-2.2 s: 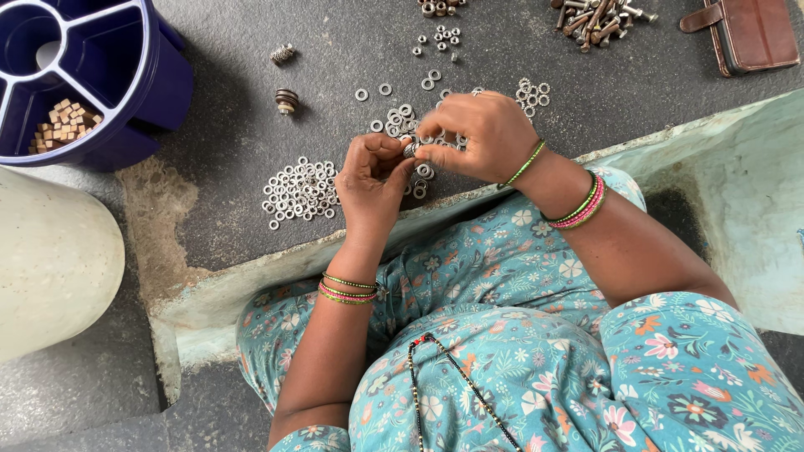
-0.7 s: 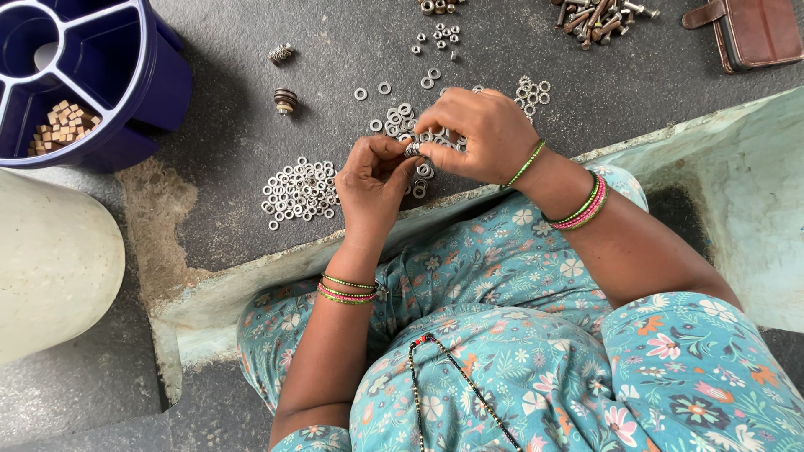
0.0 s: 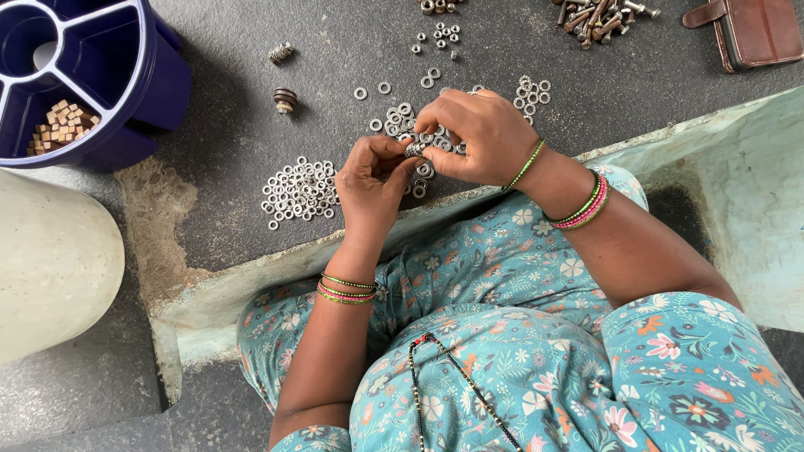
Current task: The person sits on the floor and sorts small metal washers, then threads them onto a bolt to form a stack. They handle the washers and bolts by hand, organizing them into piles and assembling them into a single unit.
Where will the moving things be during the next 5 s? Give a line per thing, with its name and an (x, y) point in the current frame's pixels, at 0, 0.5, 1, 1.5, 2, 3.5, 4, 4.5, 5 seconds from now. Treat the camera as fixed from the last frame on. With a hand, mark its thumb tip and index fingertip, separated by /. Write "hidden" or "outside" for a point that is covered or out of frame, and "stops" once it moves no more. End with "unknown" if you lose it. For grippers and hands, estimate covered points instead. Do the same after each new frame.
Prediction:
left hand: (416, 158)/(401, 152) (419, 160)/(408, 146) (424, 165)/(413, 135) (425, 162)/(416, 139) (423, 161)/(412, 137) (420, 160)/(408, 133) (422, 161)/(410, 134) (426, 164)/(412, 139) (406, 147)/(392, 136)
right hand: (427, 153)/(428, 134) (425, 154)/(423, 141) (419, 155)/(428, 144) (424, 149)/(432, 140) (426, 151)/(431, 142) (425, 150)/(428, 136) (425, 145)/(435, 144) (423, 146)/(423, 139) (412, 137)/(417, 128)

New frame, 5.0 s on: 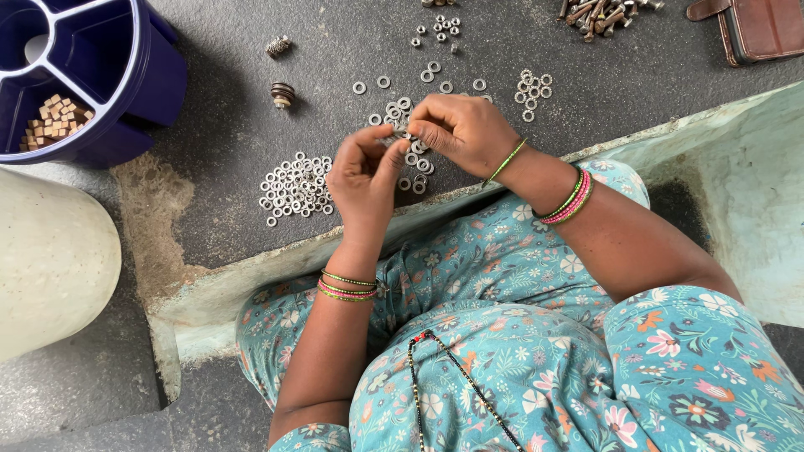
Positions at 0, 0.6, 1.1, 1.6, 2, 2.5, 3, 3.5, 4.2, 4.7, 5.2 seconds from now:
silver bolt stacked with washers and a nut: (404, 136) (294, 51) stops
small silver bolt: hidden hidden hidden hidden hidden (564, 72) (420, 164) stops
left hand: (404, 144)/(391, 132) (377, 135)/(352, 103) (406, 143)/(406, 132) (408, 144)/(408, 133) (408, 145)/(408, 135) (413, 147)/(411, 135) (428, 170)/(430, 151) stops
right hand: (411, 133)/(416, 124) (578, 3)/(577, 6) (586, 32)/(578, 12) (581, 37)/(580, 30) (577, 52)/(581, 54) (573, 87)/(573, 75) (465, 148)/(464, 109) (521, 113)/(514, 87) (537, 84)/(541, 79) (543, 94)/(548, 78) (533, 94)/(531, 76)

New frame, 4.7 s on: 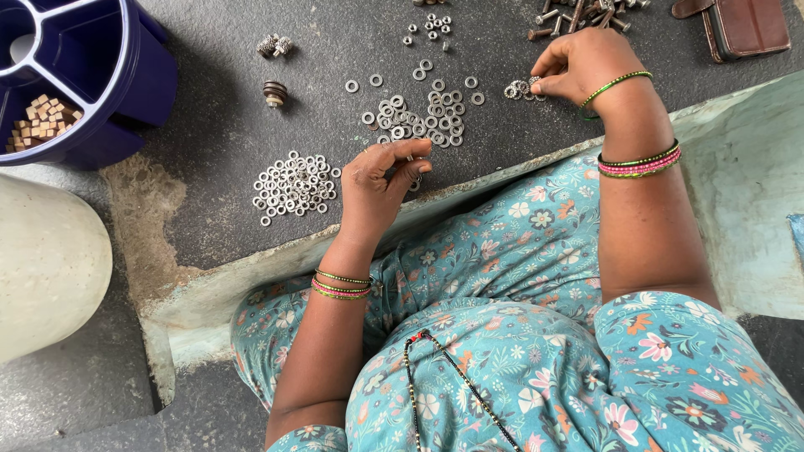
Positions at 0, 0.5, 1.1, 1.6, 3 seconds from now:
small bunch of metal washers: (526, 88) (519, 85) (518, 89) (517, 91) (426, 144)
left hand: (428, 164)/(426, 146) (426, 165)/(425, 146) (428, 166)/(426, 147) (429, 165)/(431, 144) (411, 152)/(406, 151)
right hand: (535, 90)/(540, 73) (526, 89)/(523, 72) (522, 96)/(520, 75) (521, 100)/(515, 83) (429, 141)/(415, 136)

